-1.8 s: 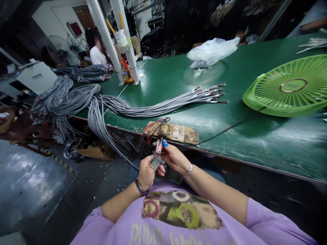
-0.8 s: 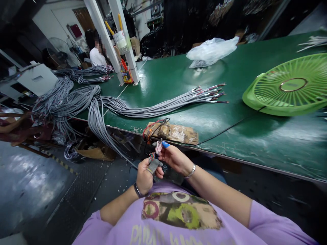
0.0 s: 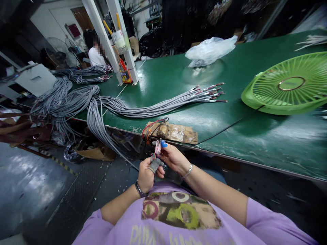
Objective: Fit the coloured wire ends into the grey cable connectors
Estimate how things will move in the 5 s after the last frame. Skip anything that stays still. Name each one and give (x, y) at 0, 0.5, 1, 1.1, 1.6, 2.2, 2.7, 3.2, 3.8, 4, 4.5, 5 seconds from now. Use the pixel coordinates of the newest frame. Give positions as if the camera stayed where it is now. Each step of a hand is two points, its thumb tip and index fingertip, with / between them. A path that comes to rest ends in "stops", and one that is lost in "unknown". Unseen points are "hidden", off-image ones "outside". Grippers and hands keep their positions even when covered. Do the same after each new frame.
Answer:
left hand: (158, 160)/(161, 165) (157, 162)/(159, 167) (155, 158)/(158, 163) (155, 157)/(158, 162) (156, 161)/(158, 166) (161, 167)/(161, 175) (155, 163)/(158, 170) (159, 166)/(160, 173) (158, 163)/(160, 169) (158, 163)/(159, 170) (153, 159)/(156, 164) (157, 158)/(159, 162)
right hand: (161, 141)/(158, 146) (163, 139)/(158, 148) (161, 141)/(156, 145) (161, 141)/(157, 145) (162, 145)/(158, 152) (155, 163)/(158, 165) (156, 161)/(160, 163) (160, 154)/(164, 157) (156, 159)/(157, 161) (155, 159)/(158, 162) (162, 143)/(159, 151) (160, 139)/(157, 145)

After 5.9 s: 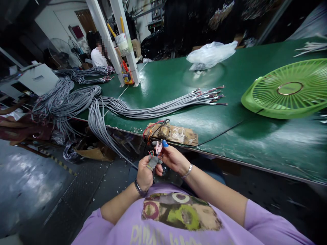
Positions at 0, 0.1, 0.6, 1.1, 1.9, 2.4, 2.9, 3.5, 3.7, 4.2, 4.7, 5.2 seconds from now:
single grey cable with coloured wire ends: (152, 154) (153, 155) (150, 158) (150, 157) (153, 161) (148, 158) (151, 155) (152, 156) (152, 156) (150, 157) (152, 157) (148, 157)
left hand: (156, 158)/(159, 162) (158, 158)/(160, 163) (154, 161)/(157, 166) (155, 159)/(157, 163) (158, 165)/(160, 172) (153, 161)/(155, 165) (156, 157)/(158, 161) (157, 158)/(159, 163) (157, 158)/(159, 163) (155, 161)/(156, 165) (156, 161)/(157, 164) (152, 160)/(154, 164)

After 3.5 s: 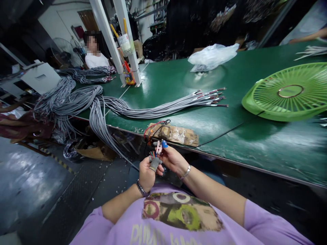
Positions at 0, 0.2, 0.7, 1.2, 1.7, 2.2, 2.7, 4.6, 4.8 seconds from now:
single grey cable with coloured wire ends: (153, 156) (153, 156) (151, 157) (152, 156) (149, 157) (152, 157) (143, 166) hidden hidden
bunch of grey cables: hidden hidden hidden hidden hidden hidden hidden (184, 152) (186, 183)
left hand: (157, 158)/(159, 163) (158, 157)/(159, 163) (155, 161)/(156, 165) (156, 160)/(157, 164) (152, 160)/(154, 163) (158, 157)/(155, 153) (139, 124)/(141, 115) (173, 150)/(176, 148) (178, 179)/(183, 176)
right hand: (161, 142)/(159, 146) (162, 141)/(159, 146) (163, 142)/(158, 146) (161, 141)/(158, 144) (166, 142)/(163, 149) (175, 149)/(172, 152) (188, 135)/(187, 137) stops

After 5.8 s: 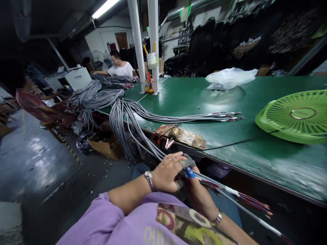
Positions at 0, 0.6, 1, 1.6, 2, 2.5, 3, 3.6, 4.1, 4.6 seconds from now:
bunch of grey cables: (184, 174) (172, 160) (158, 162) (171, 162) (157, 150) (150, 153) (149, 153) (161, 156) (150, 152) (148, 151)
left hand: (184, 184)/(191, 164) (145, 129)/(149, 137) (142, 142)/(143, 146) (167, 181)/(173, 168) (163, 162)/(161, 167) (160, 160)/(160, 162) (163, 159)/(165, 160) (168, 169)/(165, 172) (163, 159)/(162, 169) (161, 156)/(161, 161)
right hand: (189, 168)/(183, 158) (189, 176)/(185, 166) (176, 160)/(169, 161) (162, 162)/(166, 169) (159, 158)/(159, 153) (161, 159)/(161, 162) (164, 162)/(164, 165) (161, 157)/(165, 161) (164, 156)/(165, 161) (163, 158)/(166, 163)

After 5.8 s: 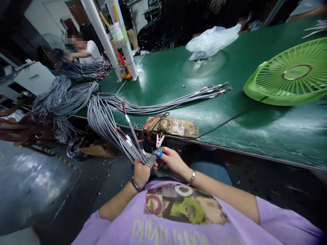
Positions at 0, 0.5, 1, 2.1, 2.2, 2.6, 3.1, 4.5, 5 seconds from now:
right hand: (155, 151)/(158, 156) (165, 139)/(158, 147) (162, 133)/(155, 139) (163, 137)/(157, 141) (163, 136)/(157, 142) (162, 133)/(158, 138) (164, 134)/(157, 139) (162, 136)/(157, 142) (162, 134)/(156, 140)

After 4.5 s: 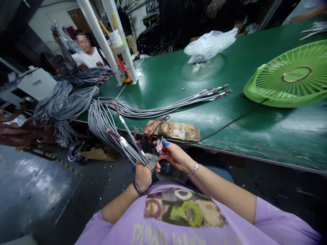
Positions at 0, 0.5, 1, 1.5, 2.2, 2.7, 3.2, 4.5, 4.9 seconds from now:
bunch of grey cables: (141, 155) (143, 155) (138, 157) (141, 156) (142, 156) (140, 160) (148, 161) (145, 152) (143, 156)
left hand: (157, 156)/(158, 163) (159, 156)/(159, 165) (155, 159)/(155, 165) (157, 156)/(157, 163) (158, 157)/(158, 164) (157, 161)/(157, 168) (163, 167)/(161, 174) (162, 156)/(160, 164) (160, 161)/(159, 170)
right hand: (162, 140)/(158, 147) (163, 138)/(157, 144) (161, 142)/(158, 146) (162, 139)/(159, 144) (163, 139)/(158, 144) (165, 150)/(159, 156) (159, 163)/(160, 165) (164, 138)/(158, 144) (164, 140)/(158, 145)

